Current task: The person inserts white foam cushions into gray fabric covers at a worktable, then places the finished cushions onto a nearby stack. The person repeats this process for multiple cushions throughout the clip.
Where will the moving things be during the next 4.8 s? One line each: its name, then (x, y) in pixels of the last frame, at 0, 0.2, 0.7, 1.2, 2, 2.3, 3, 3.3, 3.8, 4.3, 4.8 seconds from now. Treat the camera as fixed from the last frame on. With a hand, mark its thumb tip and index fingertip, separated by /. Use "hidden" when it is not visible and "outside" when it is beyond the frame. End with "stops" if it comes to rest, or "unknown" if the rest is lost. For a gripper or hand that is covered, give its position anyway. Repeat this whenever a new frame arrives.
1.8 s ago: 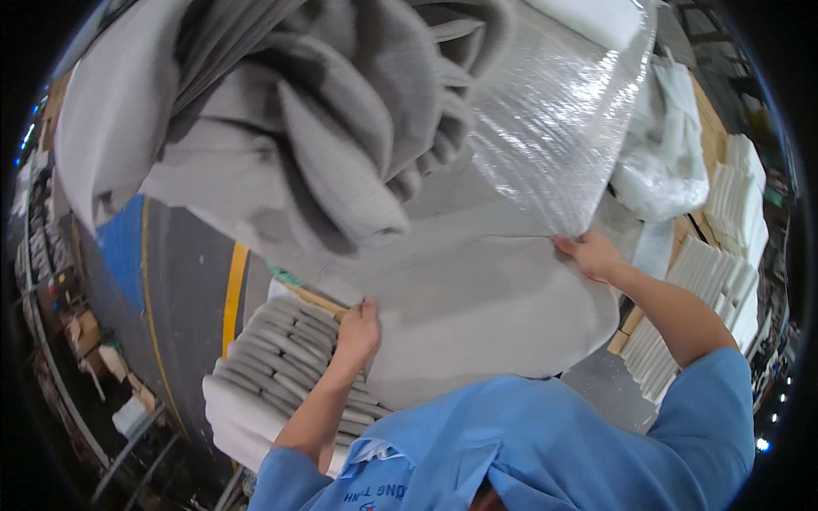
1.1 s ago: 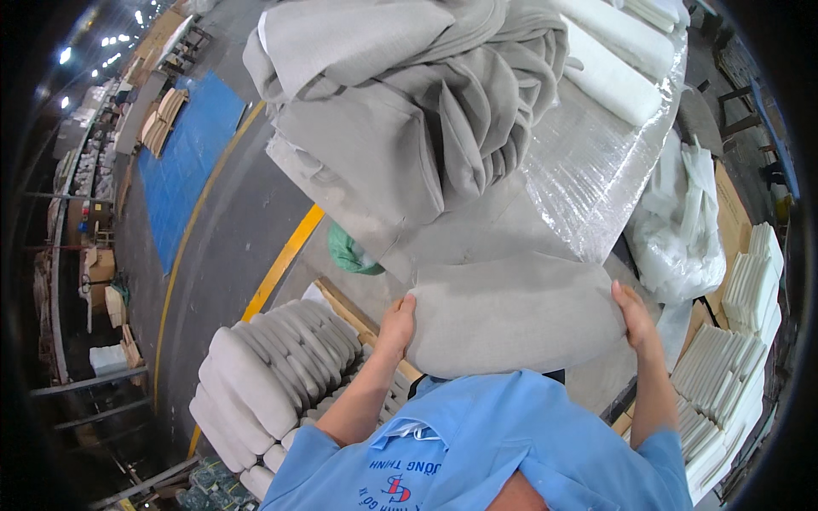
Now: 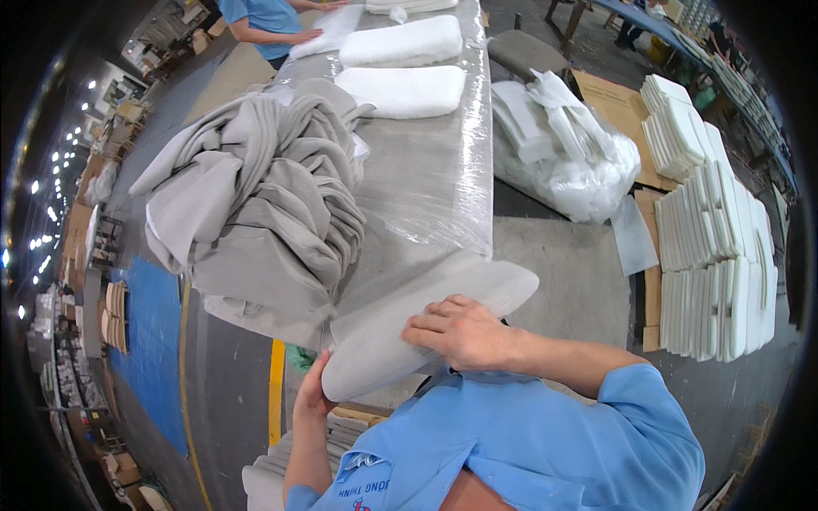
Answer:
foam cushion in gray fabric cover: (415, 326) (424, 344) (444, 344) (401, 277) (465, 261) (461, 261) (470, 250) (462, 245) (425, 194) (427, 255) (431, 303)
left hand: (325, 350)/(349, 349) (352, 375)/(362, 374) (366, 364)/(363, 376) (331, 358)/(312, 345) (452, 368)/(443, 315) (441, 183)/(443, 181) (435, 162)/(445, 167) (426, 165)/(437, 170) (329, 152)/(352, 139) (252, 300)/(251, 270) (313, 372)/(322, 363)
right hand: (437, 348)/(412, 335) (468, 316)/(459, 298) (490, 288)/(513, 289) (480, 186)/(460, 193) (446, 152)/(444, 158) (432, 151)/(432, 157) (450, 154)/(445, 156) (445, 160)/(441, 160) (495, 220)/(471, 233) (557, 191)/(517, 215) (532, 230)/(501, 245)

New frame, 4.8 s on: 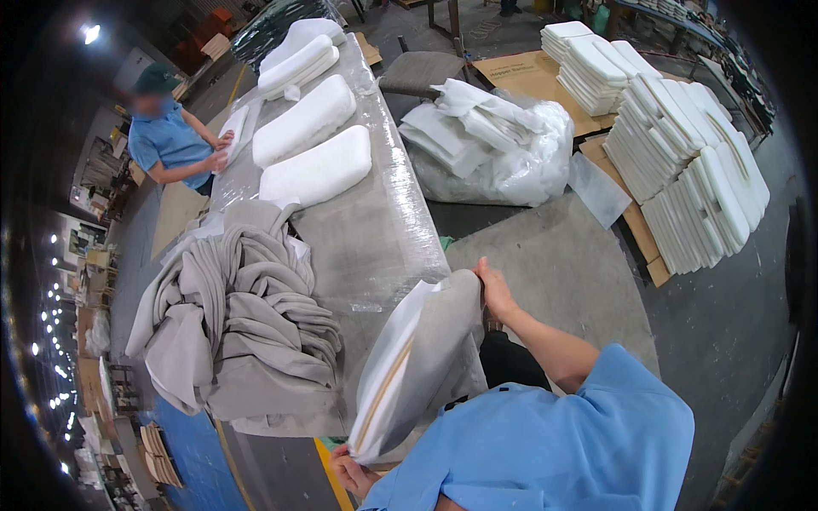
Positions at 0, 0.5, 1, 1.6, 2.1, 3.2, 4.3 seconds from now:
foam cushion in gray fabric cover: (415, 364) (444, 364) (446, 368) (448, 353) (452, 356) (424, 316) (387, 372)
left hand: (340, 460)/(346, 449) (395, 440)/(390, 428) (401, 447)/(389, 432) (418, 420)/(394, 386) (423, 422)/(401, 390) (339, 382)/(328, 323) (371, 422)/(326, 367)
right hand: (482, 253)/(461, 279) (500, 263)/(478, 293) (499, 266)/(483, 294) (494, 260)/(465, 294) (493, 265)/(476, 294) (421, 177)/(413, 209) (402, 313)/(389, 321)

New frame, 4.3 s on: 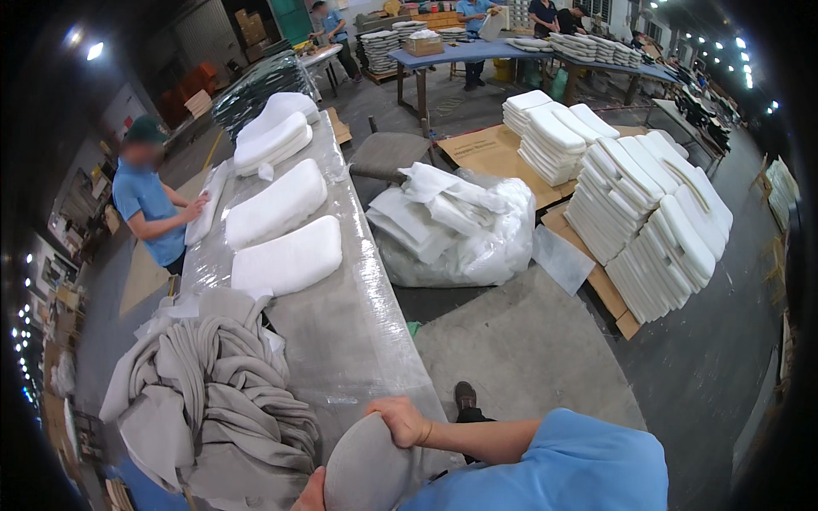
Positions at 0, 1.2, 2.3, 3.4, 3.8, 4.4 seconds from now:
foam cushion in gray fabric cover: (371, 466) (375, 507) (387, 462) (407, 410) (399, 414) (400, 407)
left hand: outside/(316, 468) outside outside/(327, 510) (362, 379)/(364, 365) (327, 351)/(332, 345) (320, 332)/(325, 341)
right hand: (379, 411)/(366, 417) outside/(333, 494) (413, 358)/(394, 363) (342, 322)/(345, 318) (320, 333)/(321, 331) (324, 326)/(327, 327)

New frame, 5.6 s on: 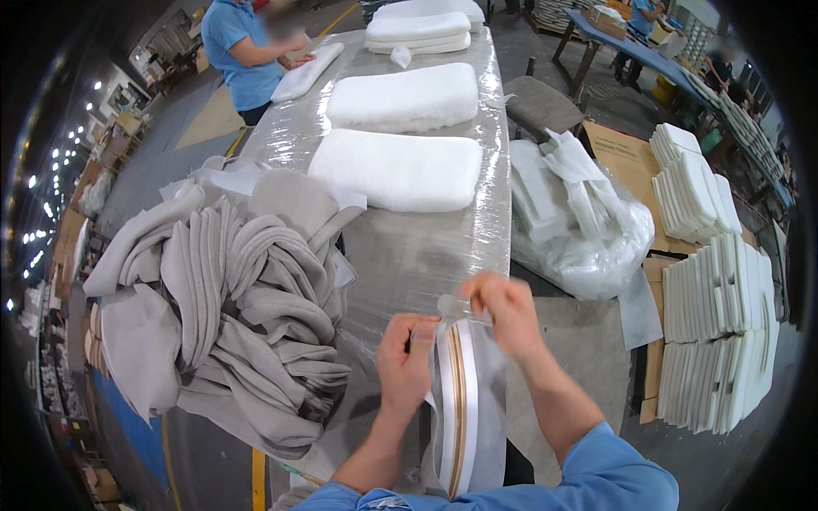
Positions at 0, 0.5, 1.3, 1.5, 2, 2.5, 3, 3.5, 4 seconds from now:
foam cushion in gray fabric cover: (460, 399) (461, 398) (467, 388) (474, 388) (475, 390) (486, 392) (490, 395) (497, 406) (476, 390)
left hand: (426, 327)/(434, 329) (433, 249)/(439, 229) (455, 220)/(451, 201) (469, 219)/(461, 197) (423, 216)/(442, 211) (484, 187)/(525, 205) (545, 218)/(567, 247) (526, 248)/(560, 258) (473, 263)/(485, 261)
right hand: (477, 288)/(460, 296) (469, 254)/(453, 229) (475, 236)/(464, 217) (486, 247)/(476, 218) (477, 303)/(467, 264) (479, 329)/(464, 295) (464, 317)/(459, 317) (481, 347)/(479, 346) (556, 233)/(522, 222)

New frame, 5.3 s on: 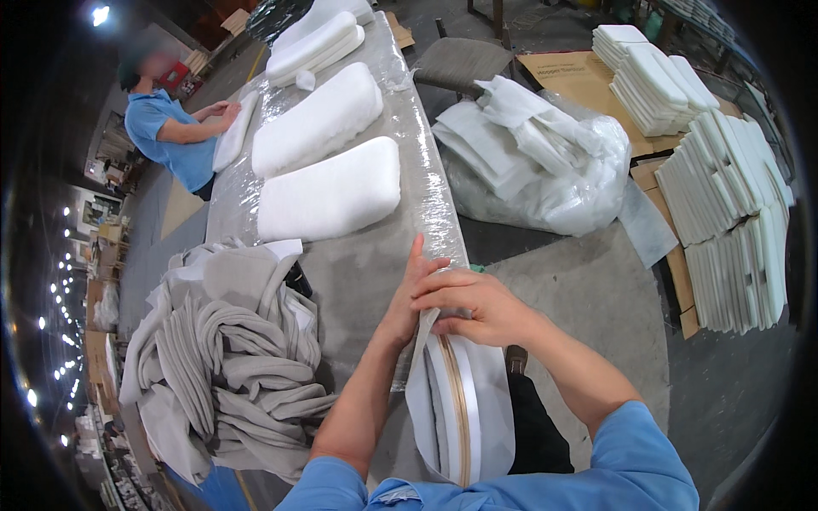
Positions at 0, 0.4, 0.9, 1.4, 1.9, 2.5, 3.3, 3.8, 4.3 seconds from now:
foam cushion in gray fabric cover: (458, 396) (450, 397) (439, 410) (446, 397) (447, 388) (458, 391) (440, 396) (458, 374) (459, 448)
left hand: (417, 255)/(416, 235) (450, 189)/(476, 186) (515, 299)/(524, 258) (408, 283)/(437, 272) (401, 243)/(415, 229) (445, 219)/(437, 201) (373, 274)/(379, 281) (313, 310)/(326, 300) (323, 474)/(333, 470)
right hand: (443, 322)/(420, 301) (425, 327)/(420, 322) (447, 345)/(431, 350) (435, 337)/(430, 335) (427, 214)/(419, 210) (449, 234)/(439, 218) (544, 405)/(528, 395) (579, 423)/(556, 394) (580, 398)/(549, 401)

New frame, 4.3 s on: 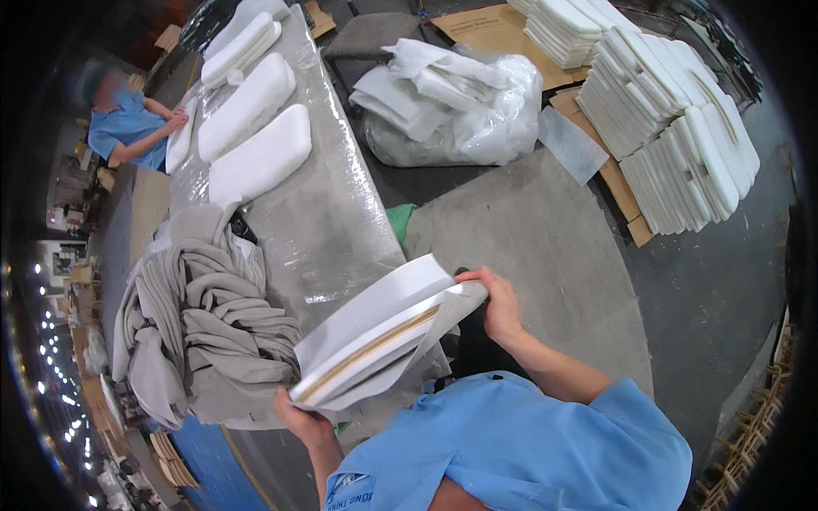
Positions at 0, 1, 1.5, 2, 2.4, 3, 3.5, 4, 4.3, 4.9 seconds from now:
foam cushion in gray fabric cover: (383, 336) (378, 356) (369, 371) (366, 369) (363, 373) (375, 368) (363, 390) (382, 365) (391, 361) (406, 376)
left hand: (279, 390)/(289, 388) (301, 407)/(303, 387) (306, 405)/(322, 398) (315, 407)/(327, 399) (309, 407)/(330, 394) (313, 394)/(329, 379) (297, 410)/(297, 402) (339, 396)/(325, 396) (333, 387)/(327, 393) (340, 410)/(345, 412)
right hand: (484, 269)/(459, 280) (433, 254)/(425, 255) (421, 344)/(400, 303) (411, 368)/(367, 357) (385, 384)/(351, 366) (373, 401)/(339, 383) (382, 352)/(361, 323) (411, 320)/(419, 280) (388, 313)/(398, 269) (394, 311)/(419, 286)

